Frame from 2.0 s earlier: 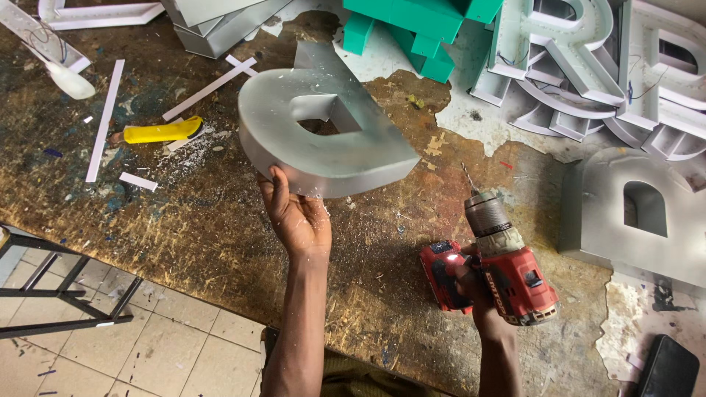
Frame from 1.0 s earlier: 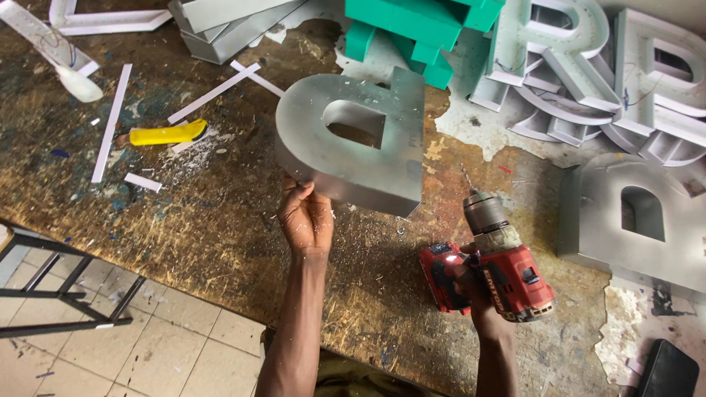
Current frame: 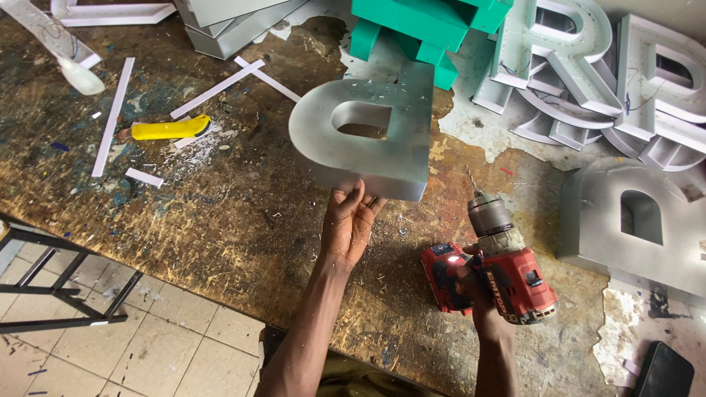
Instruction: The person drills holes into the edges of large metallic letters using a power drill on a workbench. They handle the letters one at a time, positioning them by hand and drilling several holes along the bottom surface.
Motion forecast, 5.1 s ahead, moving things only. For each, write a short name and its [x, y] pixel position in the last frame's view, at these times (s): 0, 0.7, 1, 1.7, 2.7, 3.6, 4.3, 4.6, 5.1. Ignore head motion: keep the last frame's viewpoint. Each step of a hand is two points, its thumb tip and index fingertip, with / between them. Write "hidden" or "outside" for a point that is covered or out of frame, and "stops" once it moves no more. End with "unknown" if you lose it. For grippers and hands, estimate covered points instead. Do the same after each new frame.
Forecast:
silver metal letter P: [366, 132] [373, 130] [371, 130] [370, 130] [368, 130] [362, 120] stops
red cordless drill: [503, 268] [463, 288] [457, 281] [455, 281] [457, 286] [441, 290] [440, 290] stops
left hand: [358, 188]/[352, 193] [378, 180]/[378, 165] [377, 180]/[375, 162] [376, 179]/[376, 162] [387, 182]/[387, 171] [369, 178]/[376, 190] stops
right hand: [460, 265]/[470, 252] [450, 300]/[457, 295] [444, 292]/[454, 278] [443, 293]/[451, 276] [455, 294]/[458, 289] [449, 300]/[457, 297] [448, 299]/[453, 296] [447, 300]/[454, 301] [441, 296]/[451, 300]

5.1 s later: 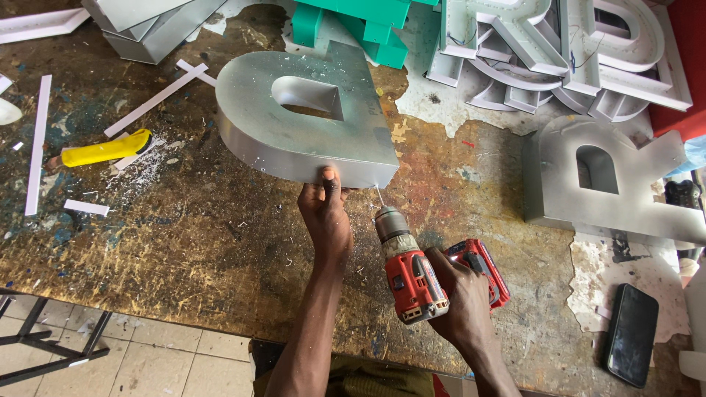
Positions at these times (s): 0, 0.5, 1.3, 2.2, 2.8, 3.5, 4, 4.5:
silver metal letter P: [311, 114] [310, 115] [308, 114] [327, 120] [326, 127] stops
red cordless drill: [413, 275] [411, 274] [408, 273] [428, 267] [412, 269] [436, 257] [443, 253] [418, 275]
left hand: [330, 172]/[342, 180] [329, 174]/[338, 173] [327, 172]/[335, 176] [369, 184]/[370, 187] [371, 187]/[360, 179] [367, 186]/[358, 182] [366, 186]/[347, 170] [366, 184]/[352, 173]
right hand: [421, 280]/[431, 282] [421, 276]/[430, 282] [419, 279]/[426, 277] [439, 277]/[434, 265] [423, 277]/[426, 273] [430, 274]/[433, 254] [434, 268]/[451, 278] [421, 291]/[426, 257]

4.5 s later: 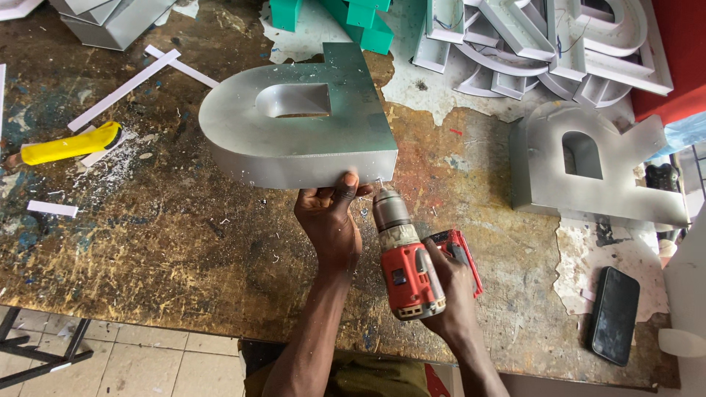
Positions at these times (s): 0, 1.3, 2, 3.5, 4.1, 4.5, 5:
silver metal letter P: [304, 117] [303, 116] [314, 114] [312, 113] [287, 116] [290, 137] [380, 129]
red cordless drill: [408, 267] [447, 242] [430, 256] [434, 261] [487, 255] [483, 249] [496, 235]
left hand: [354, 176]/[339, 165] [353, 171]/[334, 158] [366, 170]/[341, 153] [361, 168]/[341, 151] [309, 170]/[293, 169] [298, 180]/[292, 177] [363, 201]/[346, 161]
right hand: [412, 283]/[416, 248] [432, 260]/[435, 246] [400, 272]/[408, 277] [458, 267]/[453, 256] [445, 249]/[448, 236] [444, 246]/[447, 229] [450, 266]/[458, 236]

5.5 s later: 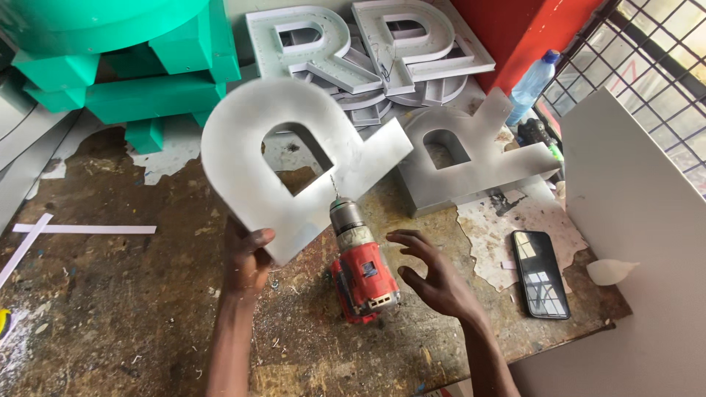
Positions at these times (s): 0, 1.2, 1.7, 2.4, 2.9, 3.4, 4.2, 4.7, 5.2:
silver metal letter P: [298, 165] [462, 155] [472, 148] [458, 137] stops
silver metal letter A: hidden hidden hidden outside outside outside outside outside [159, 202]
left hand: [274, 226]/[253, 198] [421, 171]/[377, 149] [435, 173]/[407, 140] [298, 178]/[314, 162] [88, 257]/[136, 207] [115, 239]/[108, 204] outside outside [91, 333]/[140, 273]
right hand: [401, 274]/[386, 242] [509, 188]/[533, 155] [523, 172]/[557, 153] [539, 191]/[570, 172] [100, 348]/[81, 281] [138, 231]/[115, 199] [77, 191]/[86, 189] [13, 290]/[25, 210] [158, 354]/[181, 274]

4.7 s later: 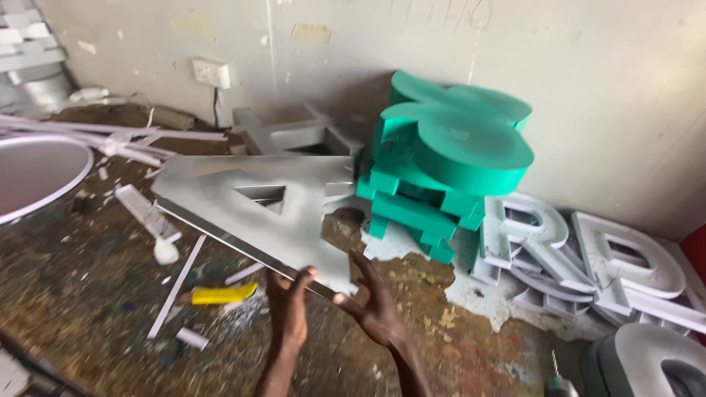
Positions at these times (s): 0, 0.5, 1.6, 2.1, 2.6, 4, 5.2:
red cordless drill: [560, 386] [560, 386] [560, 386] [560, 386] [560, 386] [560, 386] outside
silver metal letter A: [270, 210] [357, 271] [501, 264] [677, 269] outside [665, 251] [362, 292]
white letter A backing with wires: hidden hidden [406, 326] [471, 321] [541, 279] [538, 244] [538, 244]
left hand: [312, 269]/[288, 263] [340, 349]/[371, 326] [393, 377]/[395, 344] [452, 380]/[444, 342] [507, 295]/[502, 292] [524, 289]/[518, 273] [357, 354]/[379, 340]
right hand: [340, 297]/[356, 253] outside/[405, 349] outside outside outside [676, 387]/[683, 333] outside

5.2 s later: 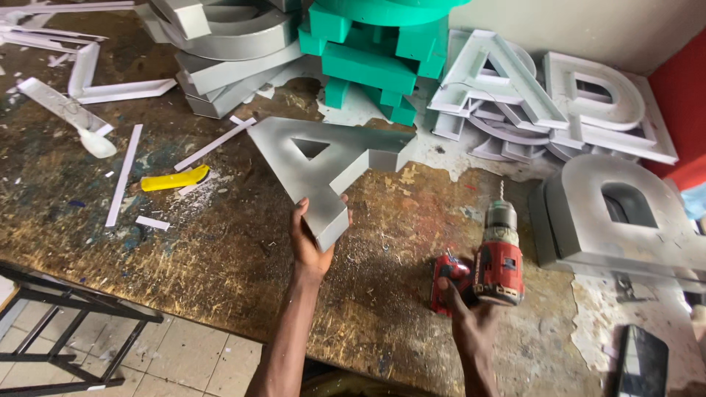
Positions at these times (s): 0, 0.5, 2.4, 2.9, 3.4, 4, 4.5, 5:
red cordless drill: [493, 262] [418, 290] hidden hidden [400, 315] [400, 311] [399, 318] [398, 323]
silver metal letter A: [325, 165] [338, 142] [345, 131] [341, 128] [327, 125] [322, 124] [322, 124] [316, 126]
left hand: [303, 201]/[328, 190] [290, 175]/[324, 167] [305, 197]/[318, 177] [308, 196]/[317, 175] [300, 198]/[307, 178] [295, 204]/[306, 178] [293, 207]/[306, 177] [290, 209]/[302, 180]
right hand: [449, 281]/[479, 263] [439, 265]/[447, 254] unknown

